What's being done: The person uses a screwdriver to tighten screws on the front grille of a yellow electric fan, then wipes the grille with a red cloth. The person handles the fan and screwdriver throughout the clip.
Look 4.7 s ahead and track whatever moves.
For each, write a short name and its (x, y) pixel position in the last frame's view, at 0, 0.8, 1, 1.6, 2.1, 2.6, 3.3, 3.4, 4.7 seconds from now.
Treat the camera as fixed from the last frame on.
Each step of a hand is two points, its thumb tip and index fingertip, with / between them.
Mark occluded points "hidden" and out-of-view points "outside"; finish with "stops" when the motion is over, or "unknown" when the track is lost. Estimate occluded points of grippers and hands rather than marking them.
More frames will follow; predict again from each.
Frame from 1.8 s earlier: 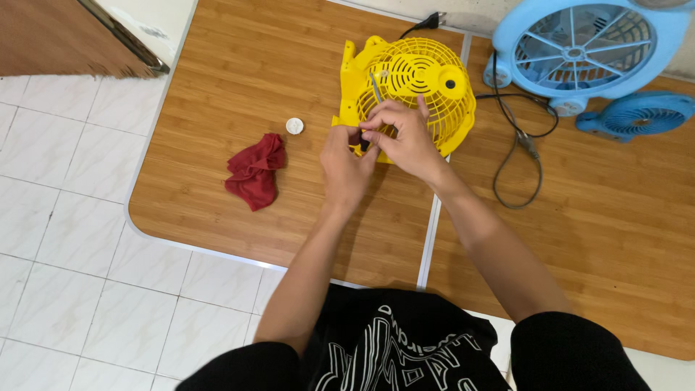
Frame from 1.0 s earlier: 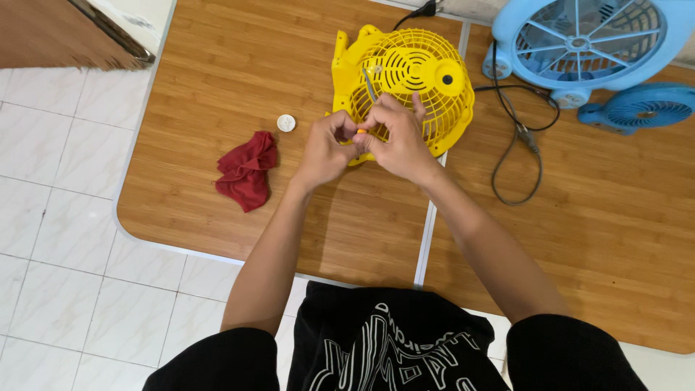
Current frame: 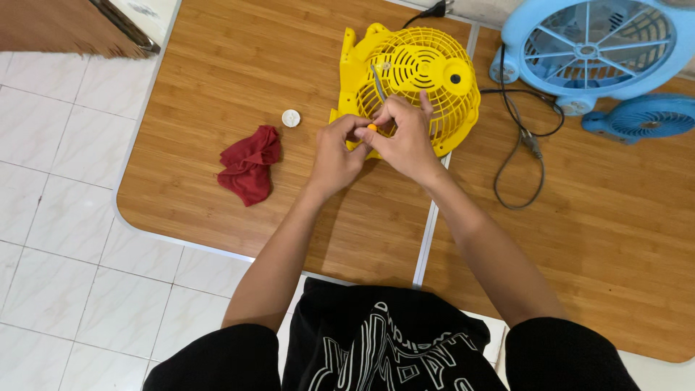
orange and black screwdriver: (370, 130) (457, 149) (486, 168) (512, 189) (512, 189) (514, 195) stops
red cloth: (250, 165) (250, 165) (250, 165) (250, 165) (250, 165) (250, 165) (248, 159) (258, 153) (321, 150)
white round knob: (291, 117) (291, 117) (291, 117) (291, 117) (291, 117) (291, 117) (291, 117) (291, 117) (357, 157)
left hand: (369, 140)/(370, 125) (472, 155)/(468, 138) (501, 177)/(499, 159) (525, 192)/(538, 178) (524, 197)/(542, 176) (498, 181)/(513, 156) (291, 158)/(278, 135) (281, 167)/(263, 142) (313, 146)/(314, 140)
right hand: (359, 134)/(383, 128) (493, 174)/(487, 159) (528, 189)/(525, 182) (555, 201)/(555, 194) (552, 201)/(559, 187) (507, 180)/(509, 154) (325, 161)/(314, 144) (317, 161)/(307, 146) (349, 160)/(354, 144)

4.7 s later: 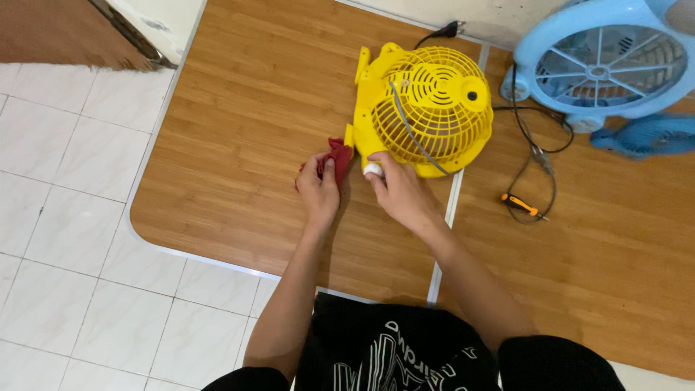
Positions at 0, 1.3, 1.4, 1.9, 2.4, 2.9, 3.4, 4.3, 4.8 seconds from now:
red cloth: (335, 162) (455, 167) (458, 171) (460, 193) (486, 158) (474, 179) (486, 154) (473, 171) (456, 184)
white round knob: (372, 171) (472, 171) (479, 169) (474, 172) (482, 172) (492, 172) (501, 168) (498, 167) (477, 175)
left hand: (330, 160)/(331, 154) (479, 188)/(487, 172) (486, 192)/(497, 177) (489, 174)/(494, 159) (507, 192)/(519, 175) (502, 183)/(505, 170) (512, 178)/(521, 163) (496, 178)/(498, 165) (479, 161)/(475, 159)
right hand: (368, 176)/(373, 159) (477, 183)/(484, 158) (490, 184)/(492, 158) (489, 185)/(490, 167) (498, 189)/(505, 177) (502, 185)/(513, 173) (512, 184)/(525, 162) (511, 176)/(516, 166) (493, 186)/(500, 171)

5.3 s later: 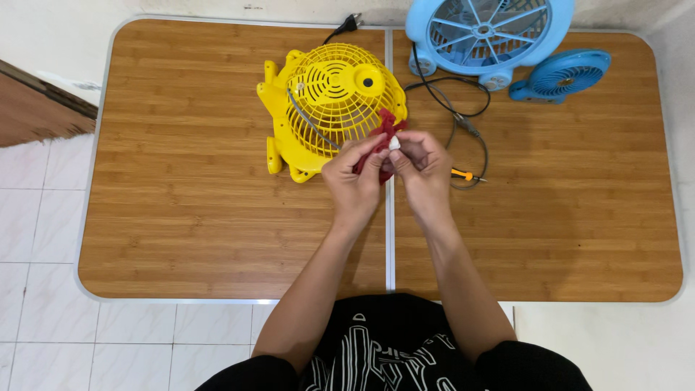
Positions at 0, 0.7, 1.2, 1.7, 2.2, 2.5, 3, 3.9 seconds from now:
red cloth: (380, 139) (347, 147) (333, 132) (349, 127) (349, 111) (346, 103) (346, 106) (346, 112)
white round knob: (394, 143) (393, 142) (394, 127) (380, 113) (375, 94) (370, 85) stops
left hand: (385, 150)/(383, 134) (335, 127)/(334, 118) (357, 130)/(350, 102) (379, 121)/(370, 102) (373, 105)/(366, 81) (369, 94)/(358, 76) (368, 97)/(360, 81) (363, 95)/(357, 84)
right hand: (393, 151)/(396, 137) (391, 153)/(390, 125) (407, 135)/(397, 108) (393, 120)/(389, 103) (385, 91)/(381, 86) (373, 91)/(372, 74) stops

